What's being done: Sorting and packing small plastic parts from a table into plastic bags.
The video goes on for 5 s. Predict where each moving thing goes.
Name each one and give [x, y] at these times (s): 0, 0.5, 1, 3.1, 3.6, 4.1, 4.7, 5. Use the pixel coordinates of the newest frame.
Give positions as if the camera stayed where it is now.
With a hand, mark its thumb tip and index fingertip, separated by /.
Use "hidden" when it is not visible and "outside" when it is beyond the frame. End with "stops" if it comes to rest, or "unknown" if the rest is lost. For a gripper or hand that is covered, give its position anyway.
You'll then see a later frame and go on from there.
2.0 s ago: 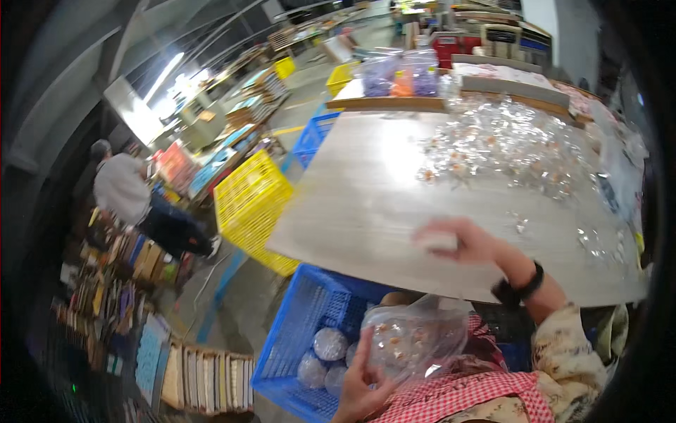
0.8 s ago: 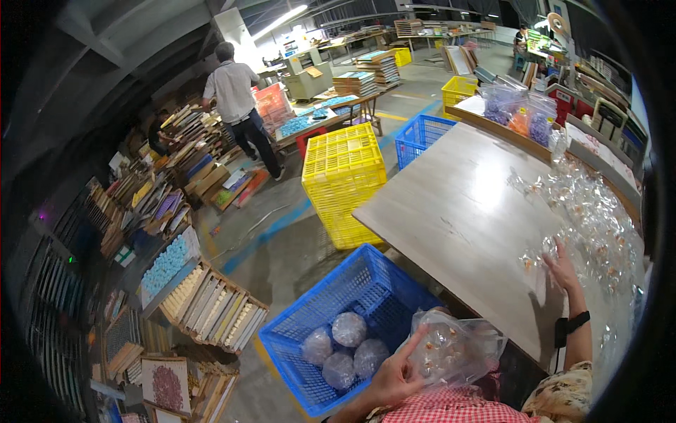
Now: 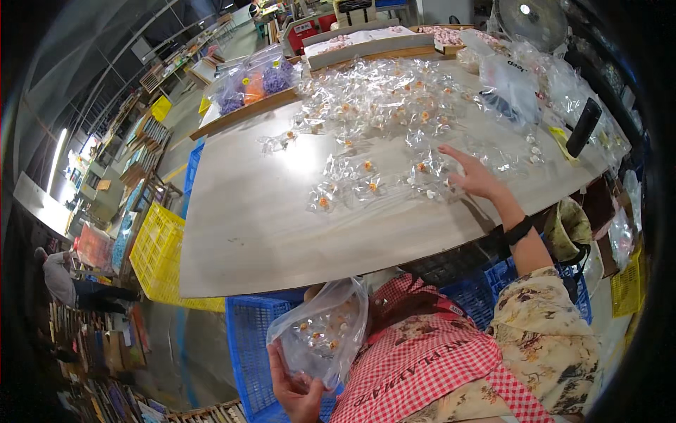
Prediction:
handful of small wrapped parts: [431, 176] [419, 183] [377, 222] hidden hidden hidden hidden hidden
left hand: [319, 378]/[271, 347] [318, 382]/[273, 355] [329, 374]/[279, 339] [327, 365]/[282, 336] [326, 364]/[282, 336] [326, 365]/[283, 337] stops
right hand: [449, 177]/[442, 147] [417, 201]/[412, 183] [371, 216]/[377, 232] [434, 180]/[429, 161] [444, 184]/[438, 167] [446, 180]/[442, 161] [444, 172]/[449, 163] [443, 173]/[447, 165]

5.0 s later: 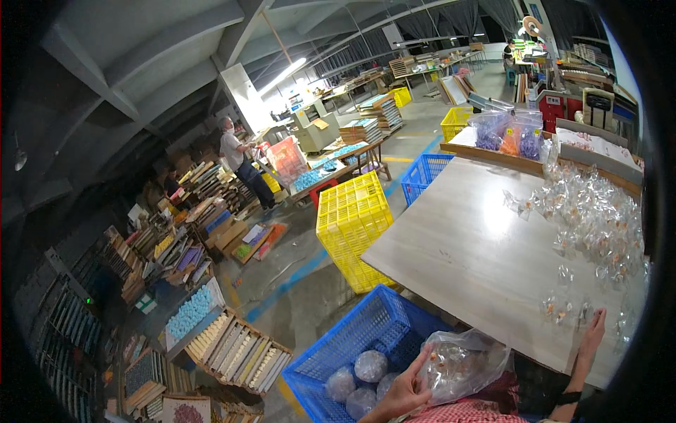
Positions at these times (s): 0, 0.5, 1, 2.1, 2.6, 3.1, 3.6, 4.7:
clear plastic packing bag: [463, 365] [465, 358] [459, 345] [450, 367] [463, 368] [462, 364] [461, 368] [456, 368]
handful of wrapped orange and white parts: [562, 310] [562, 310] [562, 310] [562, 310] [557, 315] [557, 309] [495, 349] hidden
left hand: [429, 392]/[425, 351] [435, 389]/[425, 346] [425, 391]/[418, 351] [408, 399]/[406, 355] [425, 401]/[424, 356] [426, 398]/[427, 354] [430, 402]/[429, 356] [417, 399]/[421, 352]
right hand: [596, 314]/[601, 310] [593, 313]/[598, 308] [591, 315]/[599, 311] [594, 287]/[594, 286] [556, 318]/[558, 313] [557, 317]/[559, 306] [496, 355]/[492, 344] [579, 265]/[584, 236]

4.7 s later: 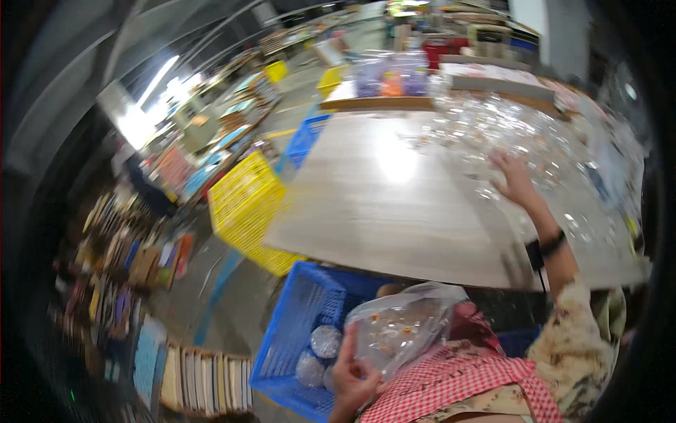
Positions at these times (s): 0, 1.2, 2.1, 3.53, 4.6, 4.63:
left hand: [379, 372]/[355, 326] [361, 369]/[332, 330] [361, 373]/[338, 334] [365, 371]/[334, 328] stops
right hand: [495, 184]/[491, 156] [535, 221]/[534, 209] [507, 204]/[498, 194] [567, 226]/[568, 210] [549, 187]/[546, 179] [547, 181]/[544, 173]

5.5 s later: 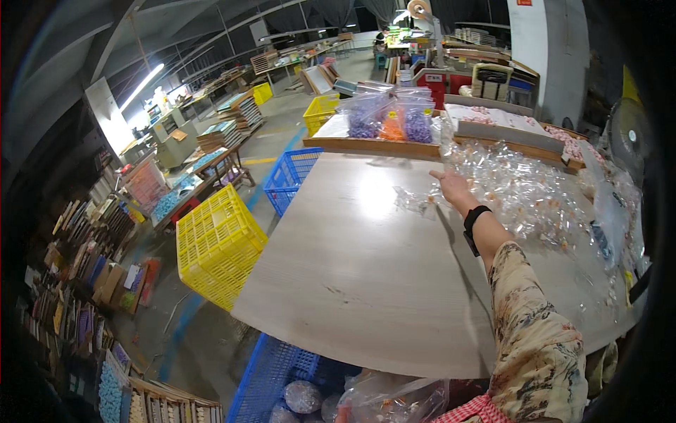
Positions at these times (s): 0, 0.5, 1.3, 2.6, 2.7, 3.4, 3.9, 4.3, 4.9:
clear plastic packing bag: [396, 400] [390, 407] [389, 420] [393, 419] [390, 420] [390, 419] [396, 417] [393, 422] [389, 407]
handful of wrapped orange and white parts: [419, 200] [434, 249] [424, 270] [420, 268] [420, 268] [420, 268] [422, 273] [406, 396] hidden
left hand: outside/[334, 409] outside/[331, 409] outside outside outside outside/[329, 422] outside/[339, 421] outside/[351, 413] outside/[334, 412]
right hand: [444, 181]/[432, 176] [443, 254]/[424, 239] [460, 282]/[453, 257] [474, 241]/[472, 223] [473, 243]/[471, 228] [470, 213]/[469, 223] [414, 291]/[412, 274] [410, 415]/[395, 408] [389, 204]/[377, 181]

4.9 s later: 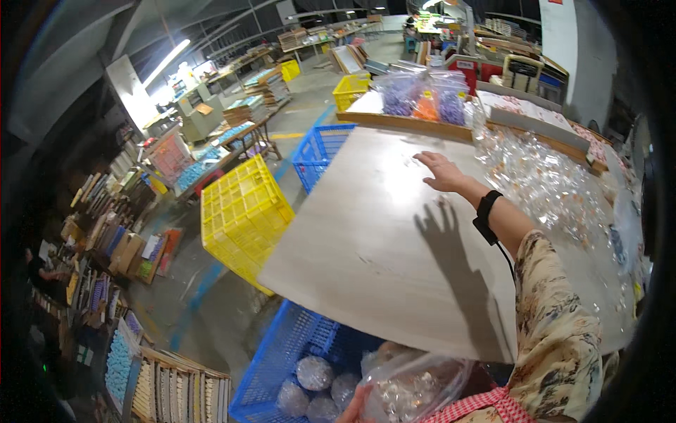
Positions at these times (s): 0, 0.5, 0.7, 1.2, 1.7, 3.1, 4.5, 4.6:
clear plastic packing bag: [412, 387] [398, 379] [395, 383] [399, 384] [419, 386] [448, 401] [467, 395] [472, 394]
bunch of empty clear wrappers: [548, 293] [548, 293] [548, 293] [548, 293] [548, 293] [548, 293] [599, 305] [619, 302]
left hand: outside/[357, 389] outside/[338, 391] outside/[336, 385] [354, 422]/[345, 381] outside/[387, 392] outside/[406, 402] outside/[426, 385] outside/[428, 383]
right hand: [424, 183]/[414, 159] [403, 186]/[402, 187] [428, 187]/[421, 186] [570, 274]/[567, 263] [580, 293]/[589, 281] [564, 277]/[568, 279] [589, 300]/[589, 299] [606, 299]/[608, 298]

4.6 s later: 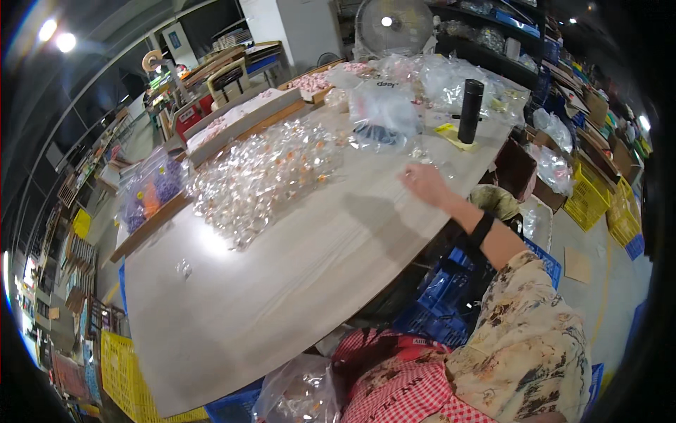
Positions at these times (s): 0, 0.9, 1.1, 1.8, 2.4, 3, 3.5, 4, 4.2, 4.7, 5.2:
clear plastic packing bag: [299, 392] hidden hidden [315, 396] [303, 388] [310, 391] [308, 403] [310, 402] [310, 401] [309, 399] [311, 404]
bunch of empty clear wrappers: [412, 178] [424, 124] [495, 109] hidden hidden hidden hidden hidden hidden hidden hidden
cluster of small wrapped parts: hidden hidden hidden hidden [322, 172] [327, 228] [317, 236] stops
small white part in clear wrapper: hidden hidden hidden hidden hidden hidden hidden [388, 181] [391, 173] [372, 201] [311, 262]
right hand: [401, 186]/[406, 181] [416, 127]/[419, 124] [487, 109]/[488, 110] [390, 120]/[381, 108] [326, 161]/[327, 150] [322, 218]/[332, 197] [392, 204]/[380, 186] [397, 188]/[388, 179] [394, 179]/[388, 169] [378, 213]/[373, 200] [322, 273]/[309, 257]

